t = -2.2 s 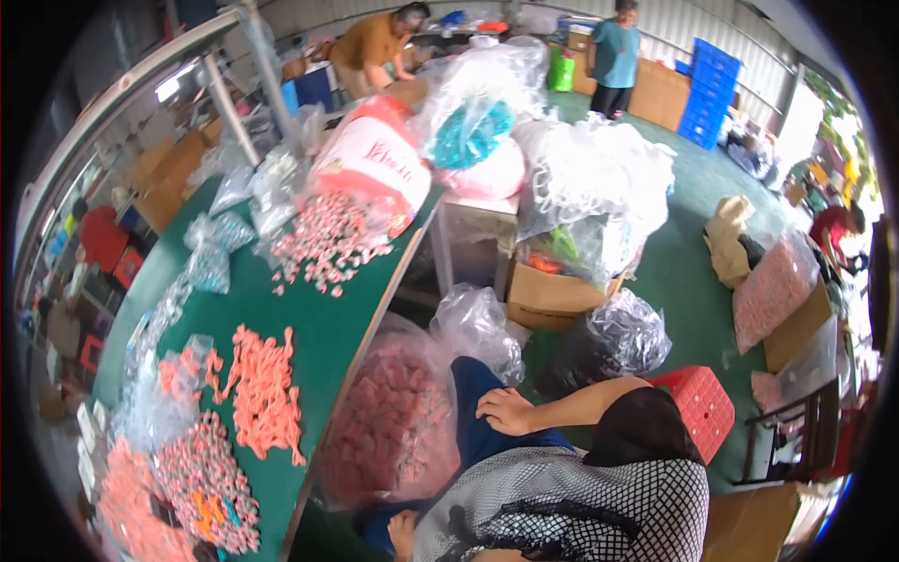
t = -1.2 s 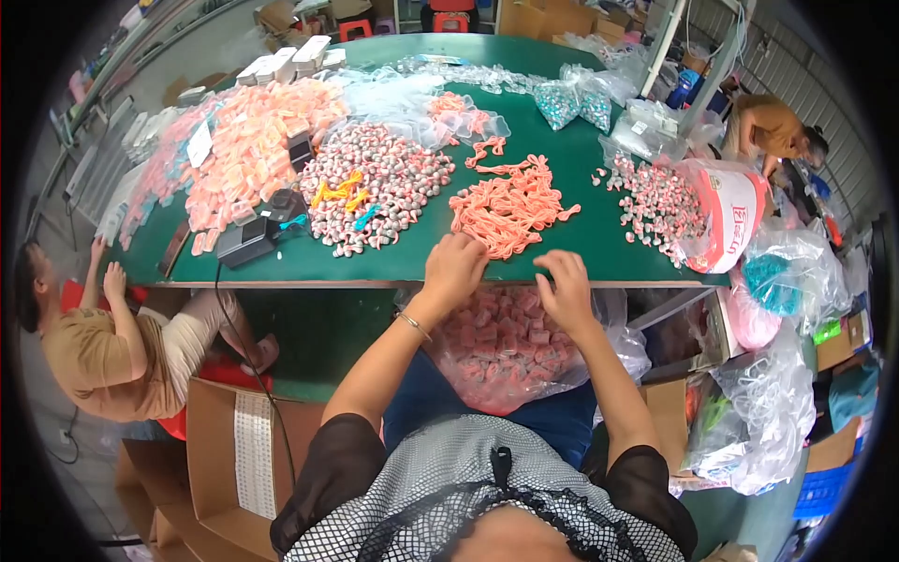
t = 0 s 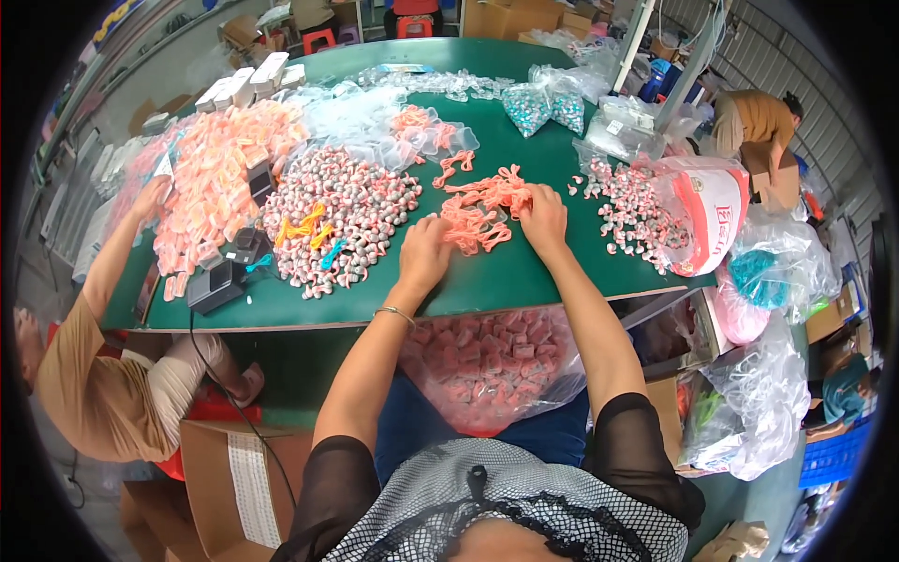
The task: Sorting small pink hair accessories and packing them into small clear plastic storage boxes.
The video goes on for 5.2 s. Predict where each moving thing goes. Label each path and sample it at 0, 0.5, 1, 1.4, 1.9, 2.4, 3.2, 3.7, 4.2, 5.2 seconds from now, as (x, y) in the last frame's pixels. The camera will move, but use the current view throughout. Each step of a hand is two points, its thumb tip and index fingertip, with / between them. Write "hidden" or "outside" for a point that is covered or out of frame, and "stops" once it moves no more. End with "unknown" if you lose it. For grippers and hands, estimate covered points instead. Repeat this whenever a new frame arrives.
pile of coral-pink cords: (485, 211) (496, 202) (508, 212) (501, 211) (512, 214) (512, 214) (512, 214) (512, 214) (499, 209) (495, 201)
left hand: (448, 243)/(449, 226) (448, 233)/(448, 217) (424, 233)/(426, 208) (418, 222)/(417, 202) (405, 215)/(403, 199) (402, 217)/(403, 203) (411, 224)/(413, 212) (419, 234)/(420, 218) (452, 240)/(448, 222) (430, 219)/(424, 203)
right hand: (527, 204)/(527, 185) (531, 183)/(534, 169) (511, 238)/(512, 230) (552, 254)/(566, 230) unknown

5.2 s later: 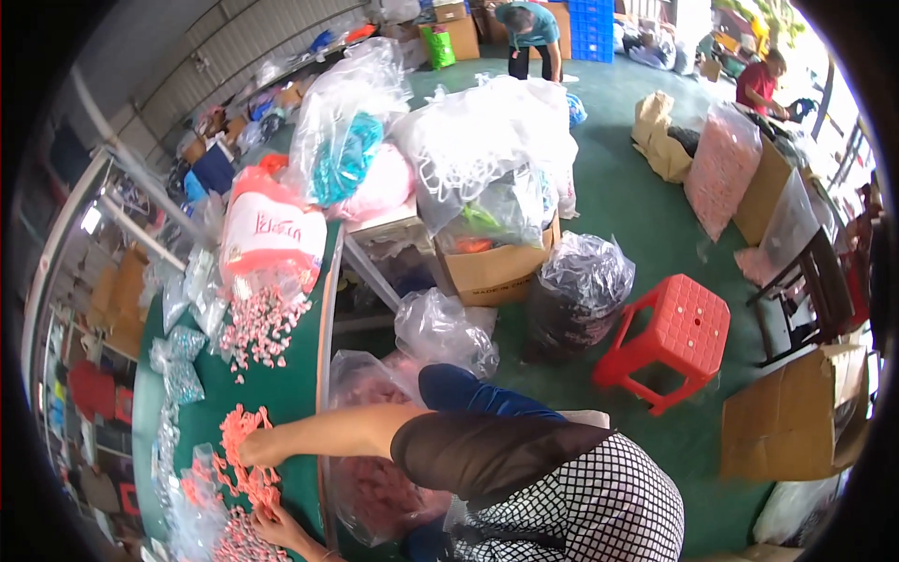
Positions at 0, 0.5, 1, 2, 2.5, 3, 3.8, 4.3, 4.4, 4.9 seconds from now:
small pink and grey clip: hidden hidden hidden hidden hidden hidden hidden (290, 550) (292, 535) (301, 525)
left hand: (267, 505)/(255, 506) (265, 501)/(254, 508) (267, 502)/(249, 508) (304, 482)/(300, 478) (327, 476)/(315, 472) (320, 483)/(314, 488) (299, 544)/(287, 543) (295, 553)/(295, 553) (295, 539)/(298, 538) (304, 526)/(307, 529)
right hand: (258, 465)/(254, 462) (256, 462)/(257, 456) (252, 449)/(247, 449) (279, 451)/(271, 449) (288, 440)/(281, 445) (278, 444)/(277, 441) (275, 430)/(260, 438) stops

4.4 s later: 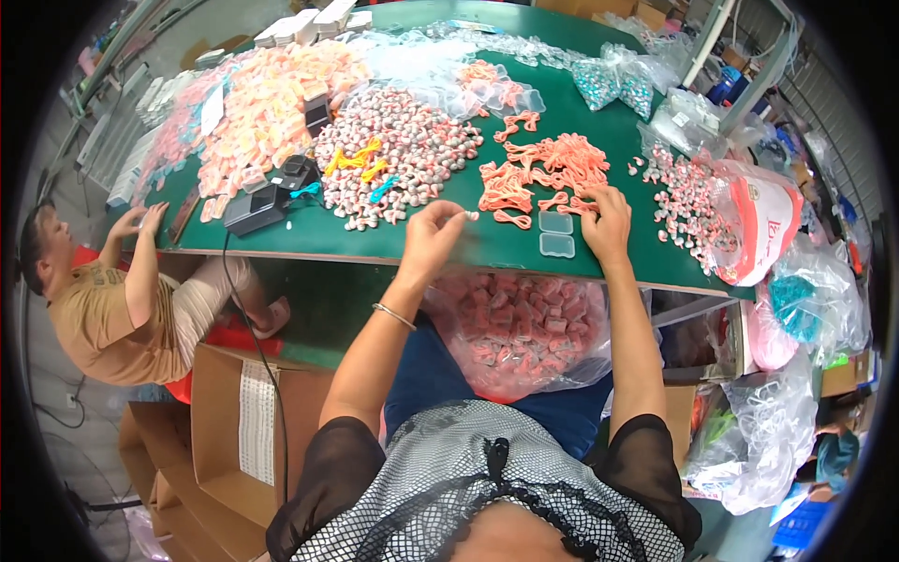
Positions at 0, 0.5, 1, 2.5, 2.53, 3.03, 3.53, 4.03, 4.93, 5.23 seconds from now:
small pink and grey clip: (472, 215) (483, 227) (523, 224) hidden hidden (634, 224) (643, 221) stops
left hand: (461, 214)/(461, 216) (477, 226)/(470, 228) (519, 230)/(524, 225) (642, 225)/(642, 223) (641, 225)/(642, 222) (634, 219)/(628, 214) (624, 214)/(622, 213) (468, 192)/(469, 183) (409, 194)/(404, 193) (417, 194)/(410, 192)
right hand: (592, 211)/(585, 195) (595, 206)/(588, 194) (524, 233)/(524, 219) (612, 245)/(619, 238) (612, 245)/(619, 238) (612, 242)/(618, 240) (607, 238)/(613, 235) (596, 227)/(603, 228) stops

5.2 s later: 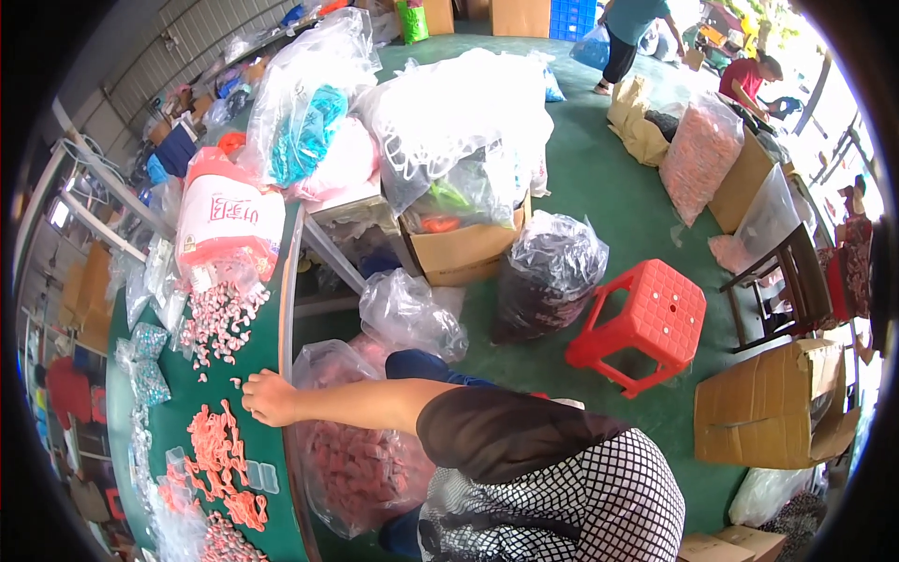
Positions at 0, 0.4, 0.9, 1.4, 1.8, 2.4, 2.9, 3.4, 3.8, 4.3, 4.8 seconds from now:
coiled coral-pink cord: hidden hidden hidden hidden hidden hidden (240, 457) (240, 457) (240, 457) (244, 456) (259, 477)
left hand: outside (275, 555)/(275, 557) (275, 553)/(273, 555) (273, 550)/(270, 553) (274, 543)/(272, 546) (275, 540)/(272, 539) (276, 477)/(273, 478) (284, 470)/(273, 472) (288, 469)/(267, 469) stops
right hand: (255, 414)/(254, 410) (253, 413)/(253, 408) (254, 414)/(252, 410) (253, 414)/(252, 410) (254, 414)/(253, 409) (261, 404)/(259, 400) (266, 448)/(260, 443) (273, 450)/(271, 448) (273, 446)/(270, 447) (248, 432)/(243, 433) (266, 452)/(262, 452)

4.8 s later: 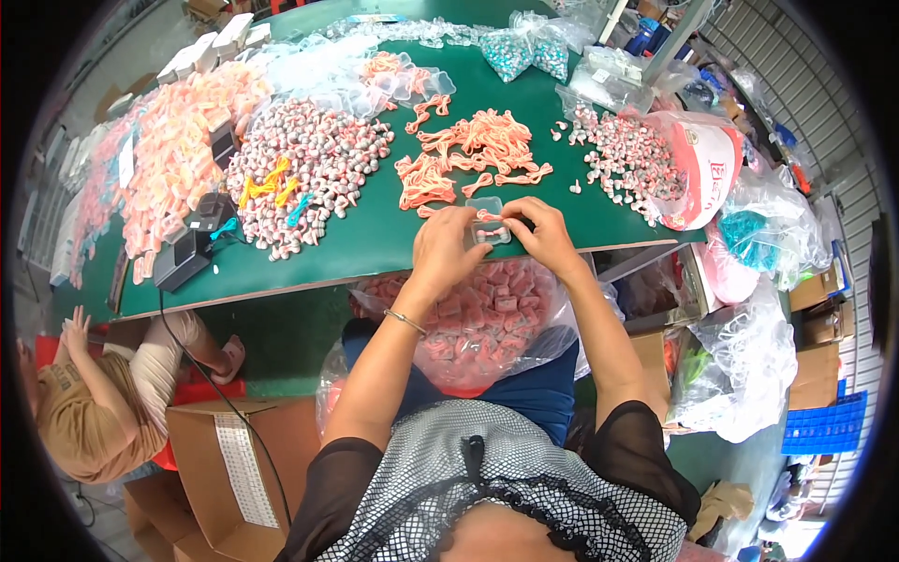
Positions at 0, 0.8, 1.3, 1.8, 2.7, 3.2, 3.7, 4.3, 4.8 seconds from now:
small clear hinged plastic box: (487, 221) (487, 221) (487, 220) (488, 221) (487, 229) (488, 229) (487, 230) (494, 243) (483, 292)
left hand: (484, 246)/(475, 215) (486, 248)/(479, 217) (487, 247)/(479, 216) (486, 250)/(484, 214) (481, 238)/(469, 224) (478, 232)/(469, 230) (474, 240)/(469, 235) (485, 258)/(488, 234) (477, 299)/(474, 288)
right hand: (508, 221)/(507, 216) (508, 229)/(503, 221) (513, 232)/(502, 222) (507, 208)/(500, 193) (503, 233)/(508, 225) (502, 235)/(507, 228) (500, 238)/(505, 232) (499, 257)/(499, 238) (489, 298)/(485, 283)

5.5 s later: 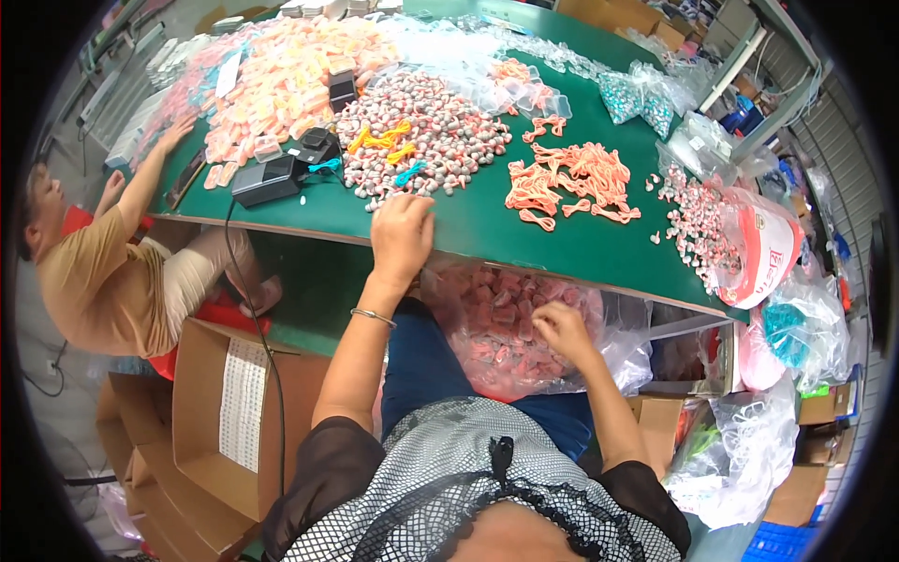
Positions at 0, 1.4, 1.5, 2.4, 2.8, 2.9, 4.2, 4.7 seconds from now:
coiled blue cord: (409, 174) hidden hidden (377, 115) hidden hidden hidden (361, 124)
yellow cord bundle: (382, 142) (382, 142) (382, 142) (398, 135) (415, 139) (412, 135) (376, 147) (374, 135)
left hand: (430, 214)/(430, 204) (414, 163)/(410, 153) (411, 161)/(409, 154) (386, 128)/(391, 115) (395, 143)/(393, 140) (393, 142)/(390, 139) (344, 164)/(344, 158) (379, 142)/(365, 135)
right hand: (537, 321)/(536, 317) (549, 240)/(548, 235) (549, 240)/(548, 235) (550, 244)/(549, 239) (556, 247)/(553, 243) stops

